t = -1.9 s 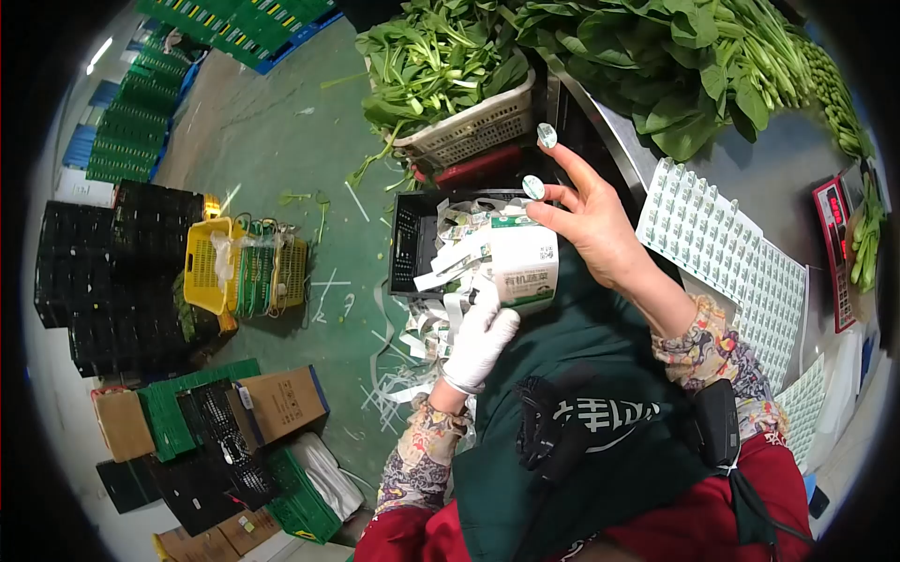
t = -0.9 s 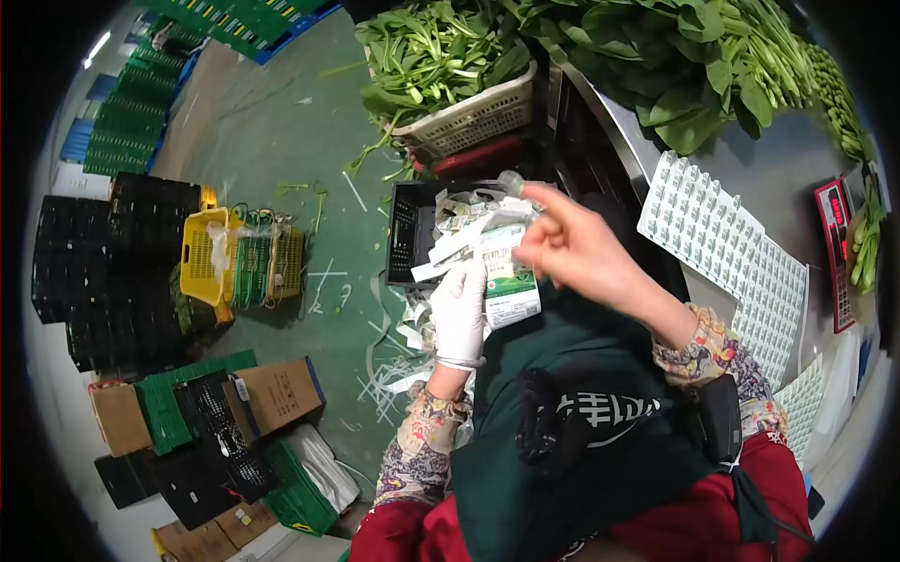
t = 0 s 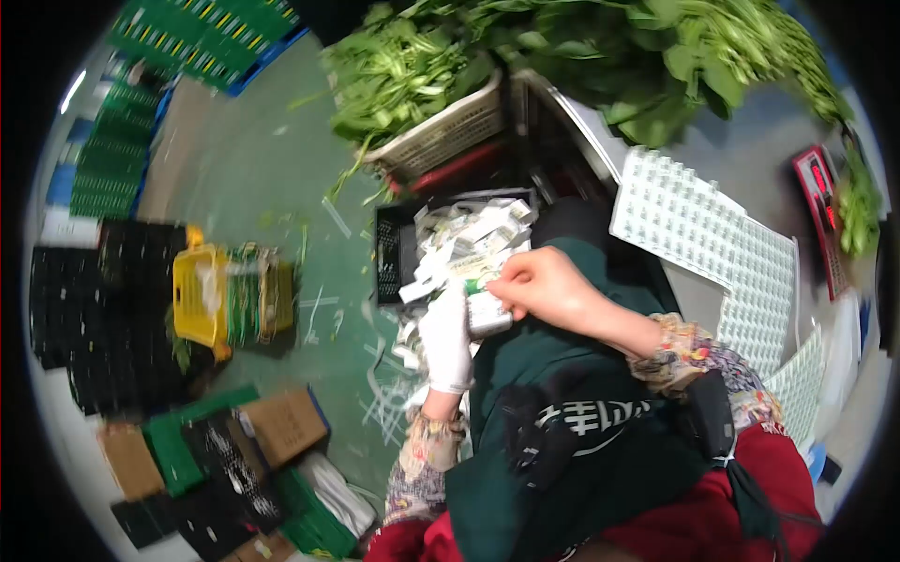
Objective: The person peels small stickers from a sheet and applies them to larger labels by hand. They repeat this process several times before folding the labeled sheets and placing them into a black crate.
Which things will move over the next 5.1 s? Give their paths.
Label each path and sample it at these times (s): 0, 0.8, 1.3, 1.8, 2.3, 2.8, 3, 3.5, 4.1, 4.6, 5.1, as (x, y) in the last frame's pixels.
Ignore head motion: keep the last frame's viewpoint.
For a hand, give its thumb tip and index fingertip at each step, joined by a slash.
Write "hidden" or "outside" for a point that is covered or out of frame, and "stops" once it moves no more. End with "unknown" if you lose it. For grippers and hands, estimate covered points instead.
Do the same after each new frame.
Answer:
strip of green and white product labels: (487, 298) (517, 268) (509, 252) (505, 270) (517, 284) (613, 194) (613, 194) (613, 194) (613, 194) (490, 274) (515, 312)
white sheet of small oval stickers: (678, 215) (678, 219) (686, 213) (686, 213) (687, 224) (696, 273) (692, 270) (683, 274) (684, 259) stops
left hand: (456, 293)/(465, 287) (478, 266)/(490, 258) (511, 299)/(504, 271) (477, 290)/(488, 284) (483, 270)/(482, 277) (646, 215)/(645, 211) (639, 206)/(639, 217) (649, 206)/(646, 221) (576, 181)/(571, 166) (456, 291)/(465, 285) (474, 285)/(487, 291)
right hand: (490, 286)/(501, 297) (717, 200)/(720, 192) (534, 257)/(543, 213) (509, 276)/(523, 276) (687, 190)/(695, 176) (706, 241)/(701, 221) (705, 231)/(698, 204) (663, 208)/(669, 200) (707, 194)/(708, 144) (530, 255)/(492, 209) (502, 298)/(498, 218)

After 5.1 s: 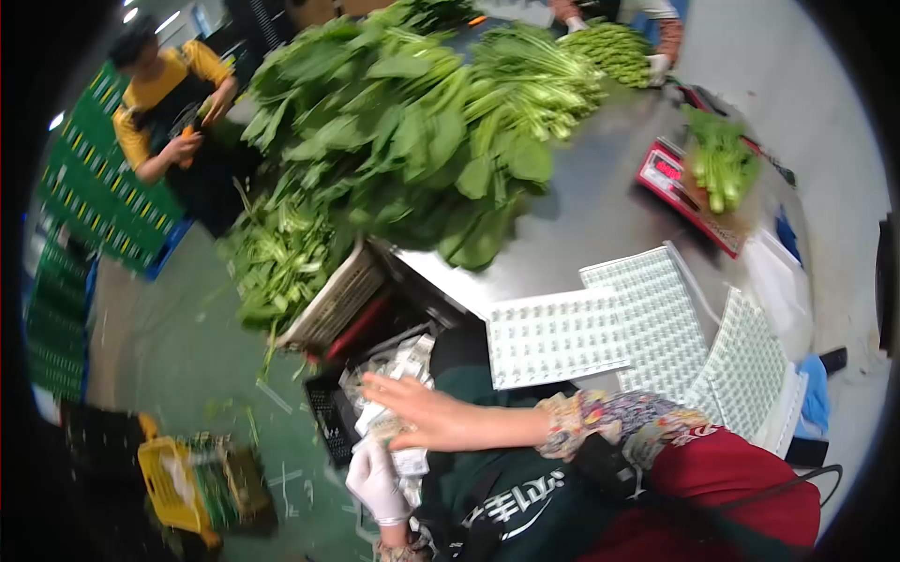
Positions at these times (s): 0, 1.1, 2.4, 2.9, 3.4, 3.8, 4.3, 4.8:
strip of green and white product labels: (405, 450) (405, 418) (407, 433) (401, 405) (411, 430) (400, 424) (395, 376) (395, 376)
white sheet of small oval stickers: (557, 337) (557, 337) (557, 337) (557, 337) (557, 337) (557, 337) (531, 357) (453, 388)
left hand: (372, 439)/(385, 439) (406, 447)/(410, 435) (378, 438)/(391, 437) (395, 436)/(386, 417) (378, 436)/(389, 427) (380, 430)/(393, 425) (376, 392)/(366, 386) (375, 403)/(378, 404)
right hand: (395, 442)/(367, 386) (393, 388)/(389, 326) (404, 441)/(414, 437) (393, 401)/(392, 366) (403, 415)/(419, 417) (424, 421)/(450, 416) (509, 320)/(514, 316) (498, 307)/(495, 274)

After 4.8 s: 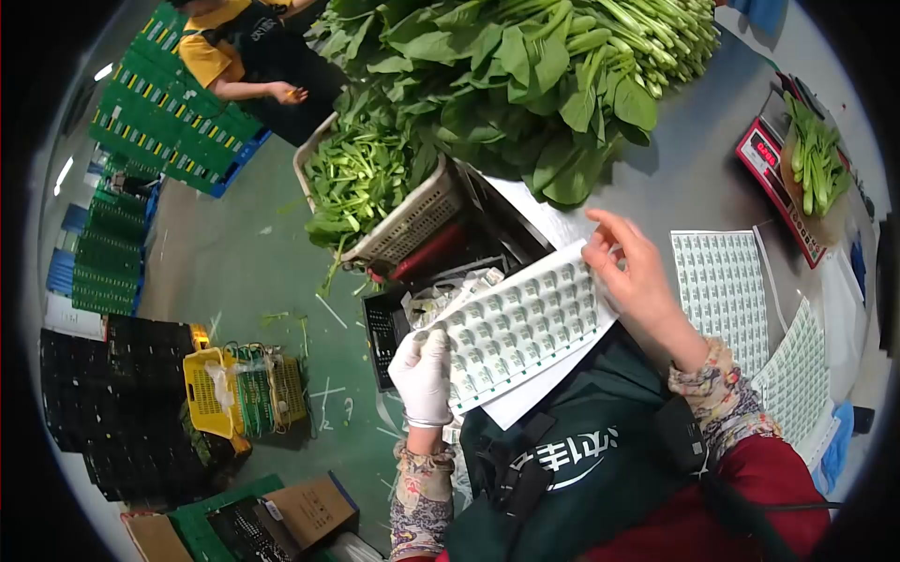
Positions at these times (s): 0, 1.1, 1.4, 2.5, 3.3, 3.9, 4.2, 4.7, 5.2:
strip of green and white product labels: (453, 298) (453, 298) (453, 298) (436, 330) (480, 356) (478, 365) (484, 338) (477, 363) (459, 361)
white sheet of small oval stickers: (523, 329) (613, 313) (628, 306) (608, 270) stops
left hand: (438, 332)/(441, 333) (535, 291)/(538, 297) (563, 274)/(564, 284) (392, 354)/(404, 346) (435, 361)/(446, 353) (445, 361)/(453, 358) (468, 380)/(475, 372) (441, 361)/(447, 350) (423, 358)/(442, 355)
right hand: (588, 252)/(591, 215) (679, 255)/(682, 257) (645, 254)/(643, 237) (429, 297)/(376, 277) (449, 363)/(423, 308) (453, 377)/(430, 313) (449, 307)/(452, 240) (458, 364)/(446, 304) (446, 362)/(453, 360)

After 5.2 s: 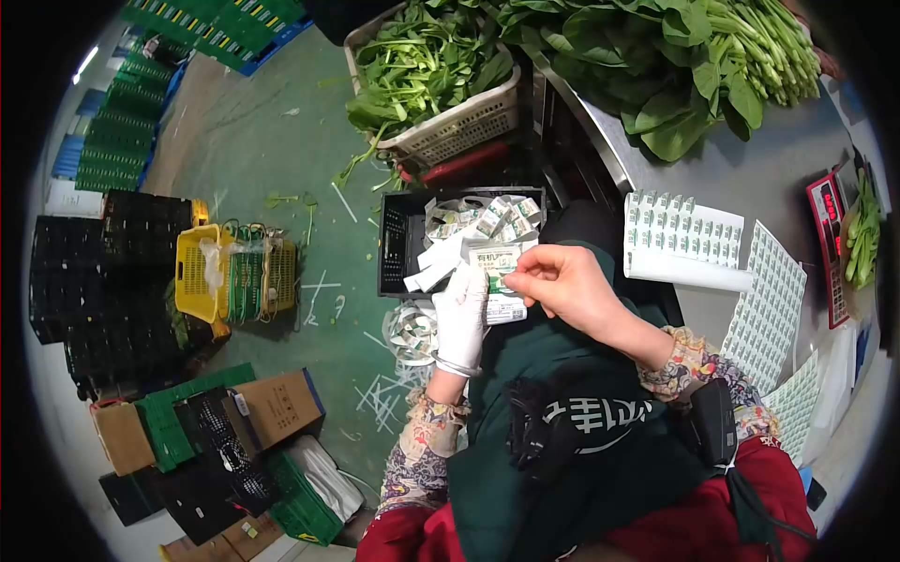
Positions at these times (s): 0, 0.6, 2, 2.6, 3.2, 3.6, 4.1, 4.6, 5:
strip of green and white product labels: (499, 284) (510, 275) (552, 268) (552, 268) (511, 249) (499, 298) (510, 270) (508, 287) (495, 303)
white sheet of small oval stickers: (683, 240) (683, 240) (695, 250) (709, 271) (700, 252) stops
left hand: (476, 270)/(494, 272) (524, 317)/(510, 268) (549, 236)/(539, 207) (653, 228)/(650, 213) (496, 246)/(499, 222) (473, 281)/(487, 279) (499, 297)/(510, 290) (493, 280)/(507, 265) (477, 283)/(490, 292)
right hand: (510, 282)/(514, 281) (521, 256)/(528, 208) (655, 213)/(668, 202) (723, 212)/(723, 199) (571, 235)/(551, 185) (525, 296)/(495, 225) (543, 233)/(551, 154) (513, 288)/(521, 190) (506, 316)/(505, 247)

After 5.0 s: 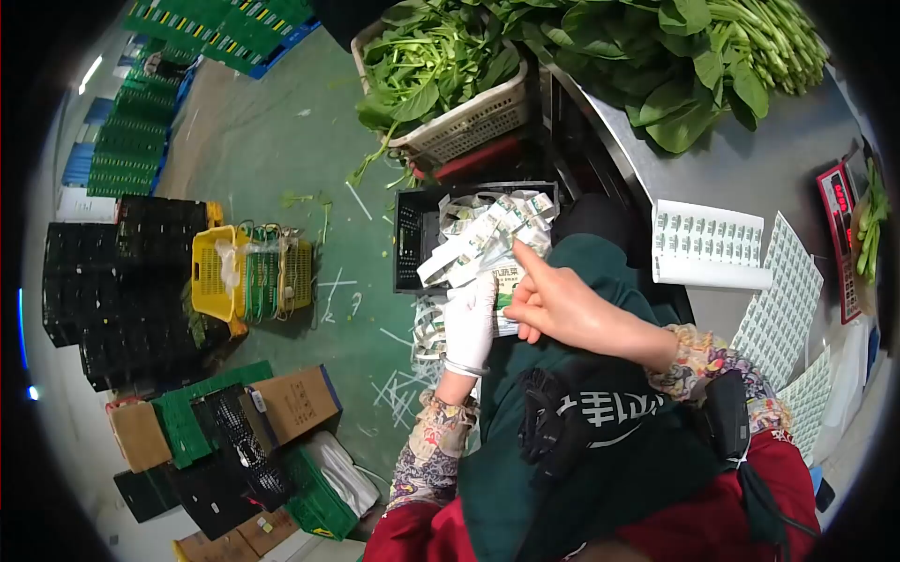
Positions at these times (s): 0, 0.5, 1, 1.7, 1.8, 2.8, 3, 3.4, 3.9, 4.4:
strip of green and white product labels: (506, 298) (510, 273) (517, 289) (510, 293) (511, 289) (518, 218) stops
white sheet of small oval stickers: (709, 243) (709, 243) (709, 243) (709, 243) (709, 243) (591, 274) (578, 274) (569, 282) (652, 293) (706, 271)
left hand: (485, 278)/(499, 287) (491, 289)/(505, 286) (499, 282)/(511, 281) (492, 284)/(513, 278) (500, 289)/(516, 284) (504, 250)/(508, 255) (484, 259)/(491, 266) (461, 267)/(472, 269) (565, 244)/(565, 249) (665, 213)/(664, 221)
right hand: (513, 310)/(511, 242) (541, 231)/(541, 221) (525, 291)/(527, 234) (519, 283)/(532, 301) (526, 284)/(549, 303) (702, 492)/(663, 506) (690, 416)/(681, 376) (655, 268)/(644, 221) (733, 253)/(734, 273) (743, 227)/(744, 212)

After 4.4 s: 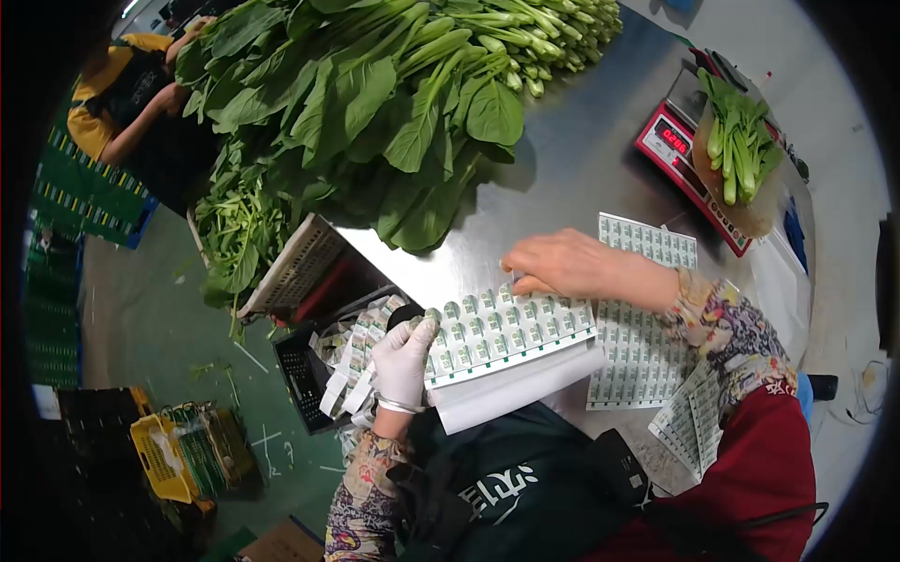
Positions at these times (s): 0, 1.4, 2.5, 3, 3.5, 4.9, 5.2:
strip of green and white product labels: (357, 358) (362, 401) (373, 397) (380, 382) (376, 407) stops
white sheet of small oval stickers: (509, 346) (503, 309) stops
left hand: (431, 321)/(437, 326) (276, 440)/(280, 415) (319, 443)/(332, 439) (330, 448)/(343, 442) (305, 438)/(314, 429) (326, 449)/(343, 445) (335, 443)/(339, 433)
right hand: (516, 293)/(518, 271) (328, 424)/(288, 408) (322, 434)/(302, 377) (315, 411)/(310, 345) (334, 449)/(309, 390) (357, 452)/(383, 437) (416, 371)/(407, 340)

